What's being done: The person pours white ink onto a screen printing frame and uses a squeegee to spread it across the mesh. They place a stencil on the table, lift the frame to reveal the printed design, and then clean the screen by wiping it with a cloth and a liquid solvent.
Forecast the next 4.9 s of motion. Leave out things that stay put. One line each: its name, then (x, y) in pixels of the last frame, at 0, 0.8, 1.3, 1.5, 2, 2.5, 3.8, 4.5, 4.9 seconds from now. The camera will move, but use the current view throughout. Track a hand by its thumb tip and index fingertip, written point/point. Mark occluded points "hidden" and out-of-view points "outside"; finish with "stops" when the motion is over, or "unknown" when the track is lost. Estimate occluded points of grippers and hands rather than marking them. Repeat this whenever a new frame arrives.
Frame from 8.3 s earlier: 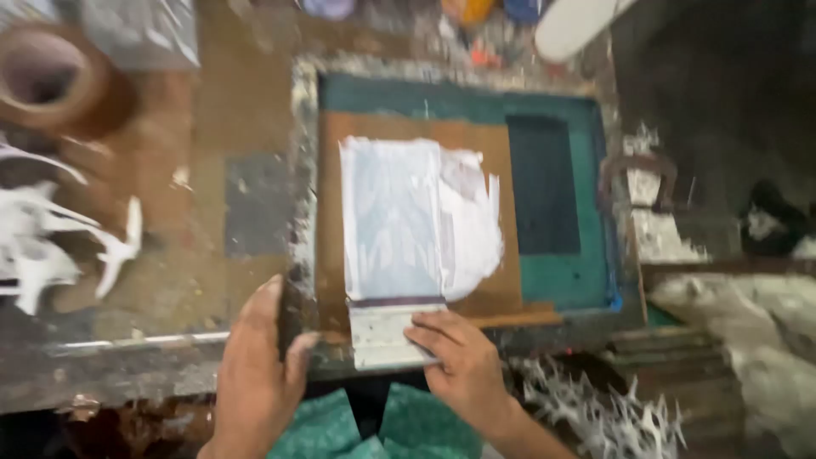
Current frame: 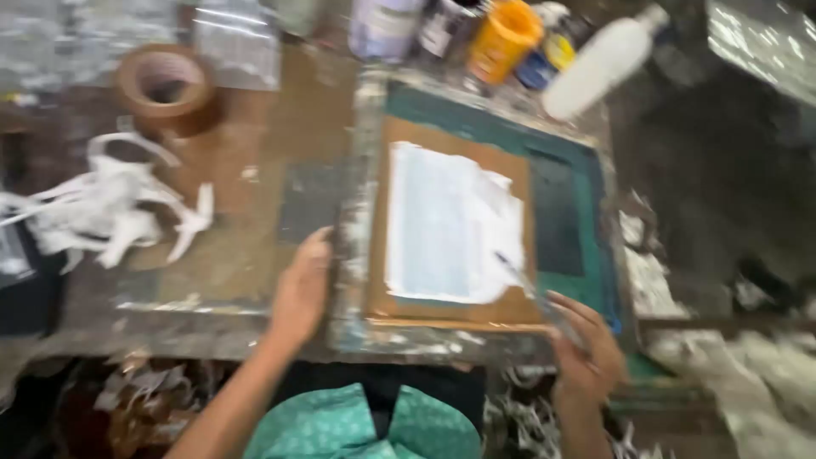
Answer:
metal squeegee with purple blade: (542, 301) (448, 305) (470, 311) (558, 258) (576, 50) outside (332, 19) (614, 107) (608, 156)
screen printing frame with green mesh: (482, 223) (477, 222) (478, 227) (474, 231) (470, 230) (454, 216) (484, 216) (478, 236) (475, 235)
left hand: (330, 251)/(333, 231) (328, 250)/(332, 237) (329, 252)/(330, 238) (329, 254)/(331, 241) (333, 255)/(330, 239) (334, 264)/(326, 240) (357, 268)/(345, 250) (334, 256)/(329, 238) (336, 259)/(326, 238)
right hand: (556, 328)/(561, 308) (482, 324)/(465, 300) (504, 322)/(493, 307) (568, 280)/(560, 257) (576, 100)/(588, 72) outside (376, 49)/(360, 18) (630, 147)/(627, 124) (641, 181)/(629, 161)

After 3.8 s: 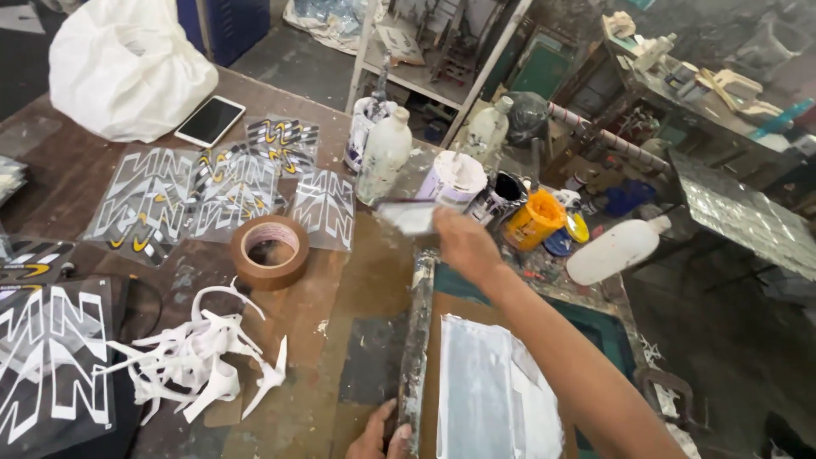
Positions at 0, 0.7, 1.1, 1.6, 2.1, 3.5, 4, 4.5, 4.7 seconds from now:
metal squeegee with purple blade: (414, 215) (657, 317) (651, 349) (570, 363) (541, 373) (548, 243) (461, 198) (628, 301) (675, 389)
screen printing frame with green mesh: (529, 382) (530, 410) (526, 407) (523, 409) (527, 407) (529, 407) (519, 405) (530, 403) (522, 404)
left hand: (404, 428)/(391, 405) (402, 426)/(395, 403) (402, 428)/(390, 402) (397, 427)/(387, 403) (407, 431)/(390, 402) (405, 430)/(389, 405) (395, 429)/(383, 405) (398, 428)/(387, 403) (408, 446)/(386, 411)
right hand: (446, 239)/(437, 217) (676, 353)/(668, 331) (686, 377)/(670, 355) (583, 378)/(593, 372) (554, 406)/(559, 392) (560, 266)/(558, 244) (464, 226)/(468, 203) (627, 342)/(629, 317) (690, 424)/(678, 378)

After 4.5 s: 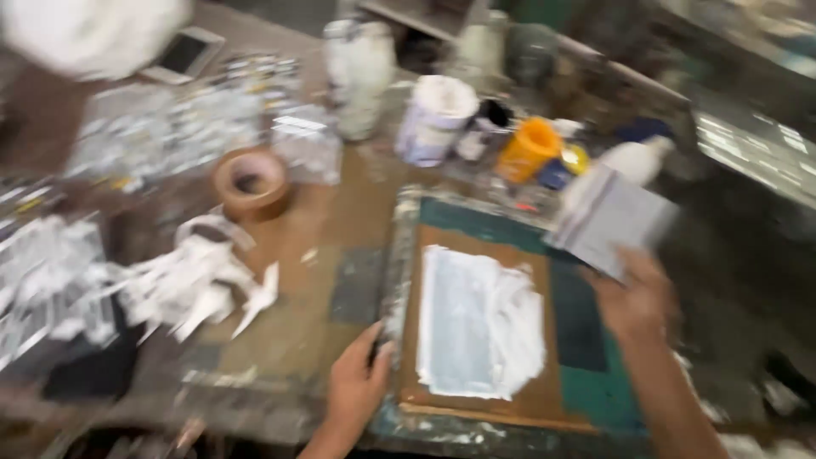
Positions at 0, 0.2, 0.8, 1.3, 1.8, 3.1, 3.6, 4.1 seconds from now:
metal squeegee with purple blade: (612, 223) (653, 308) (632, 367) (629, 413) (613, 387) (556, 169) (530, 172) (528, 172)
screen printing frame with green mesh: (513, 325) (504, 326) (522, 334) (522, 334) (518, 329) (504, 273) (483, 251) (483, 248)
brown tape roll: (251, 182) (251, 182) (251, 182) (316, 247) (357, 297) stops
clear sheet with white printed design: (306, 143) (306, 143) (306, 143) (326, 181) (325, 219) stops
left hand: (384, 347)/(373, 326) (392, 362)/(371, 332) (312, 268)/(294, 242) (325, 283)/(316, 267) (405, 367)/(365, 327) (406, 339)/(376, 314) (403, 336)/(376, 310) (408, 339)/(381, 309)
right hand: (609, 263)/(613, 239) (664, 336)/(658, 297) (642, 403)/(648, 378) (655, 443)/(643, 416) (634, 422)/(628, 398) (575, 155)/(580, 157) (538, 198)/(536, 192) (541, 198)/(541, 188)

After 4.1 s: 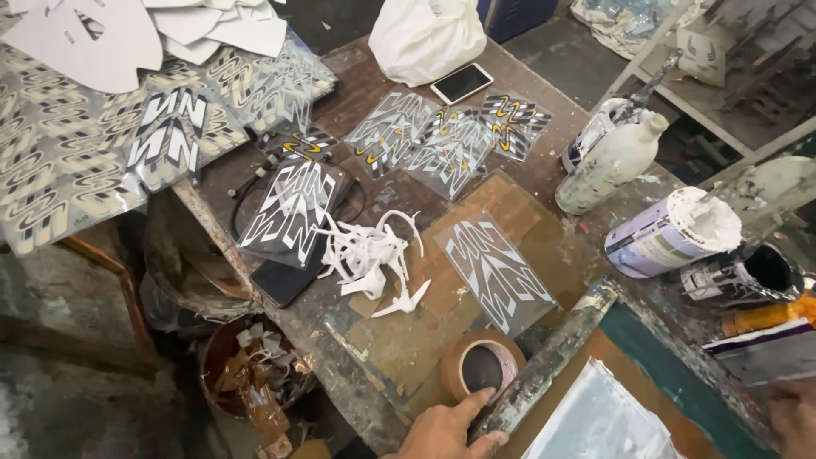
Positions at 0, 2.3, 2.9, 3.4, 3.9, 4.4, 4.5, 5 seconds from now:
screen printing frame with green mesh: (644, 408) outside stops
paint-stained solvent bottle: (611, 163) (611, 163) (611, 163) (611, 163) (595, 166) (774, 397) outside outside
stained white cloth rag: hidden outside (573, 453) (526, 410) (531, 412) (539, 416) (570, 425) outside
right hand: (769, 399)/(777, 388) outside outside/(788, 430) (602, 178)/(623, 174) (575, 156)/(647, 136) (721, 297)/(770, 245) (767, 387)/outside outside

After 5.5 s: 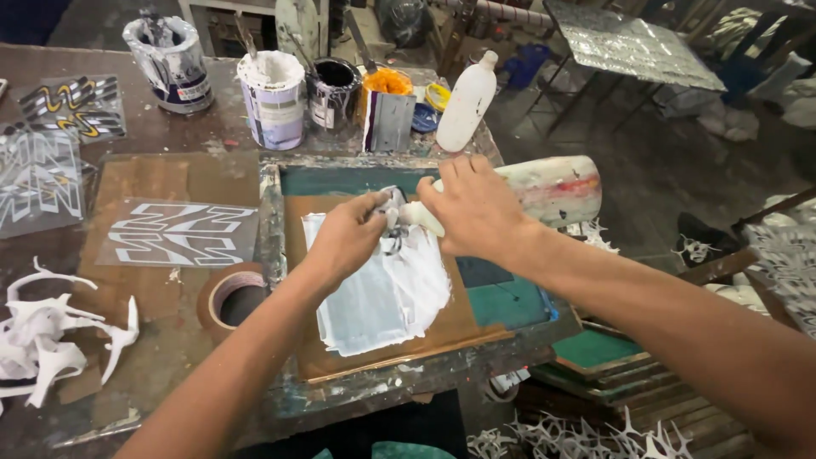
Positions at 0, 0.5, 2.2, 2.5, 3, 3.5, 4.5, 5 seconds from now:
paint-stained solvent bottle: (516, 198) (501, 208) (495, 219) (483, 236) (486, 206) (453, 144) (193, 79) (189, 78)
stained white cloth rag: (393, 219) (386, 237) (364, 247) (372, 233) (378, 286) (377, 309) (354, 282) (365, 295)
left hand: (383, 219)/(385, 198) (378, 253)/(384, 213) (356, 258)/(369, 229) (352, 241)/(361, 222) (366, 298)/(366, 294) (377, 322)/(383, 316) (383, 292)/(382, 280) (357, 313)/(357, 310)
right hand: (446, 227)/(430, 184) (441, 247)/(418, 200) (418, 259)/(403, 210) (440, 252)/(435, 206) (467, 227)/(485, 161) (431, 163)/(458, 96) (181, 83)/(231, 51) (429, 173)/(452, 146)

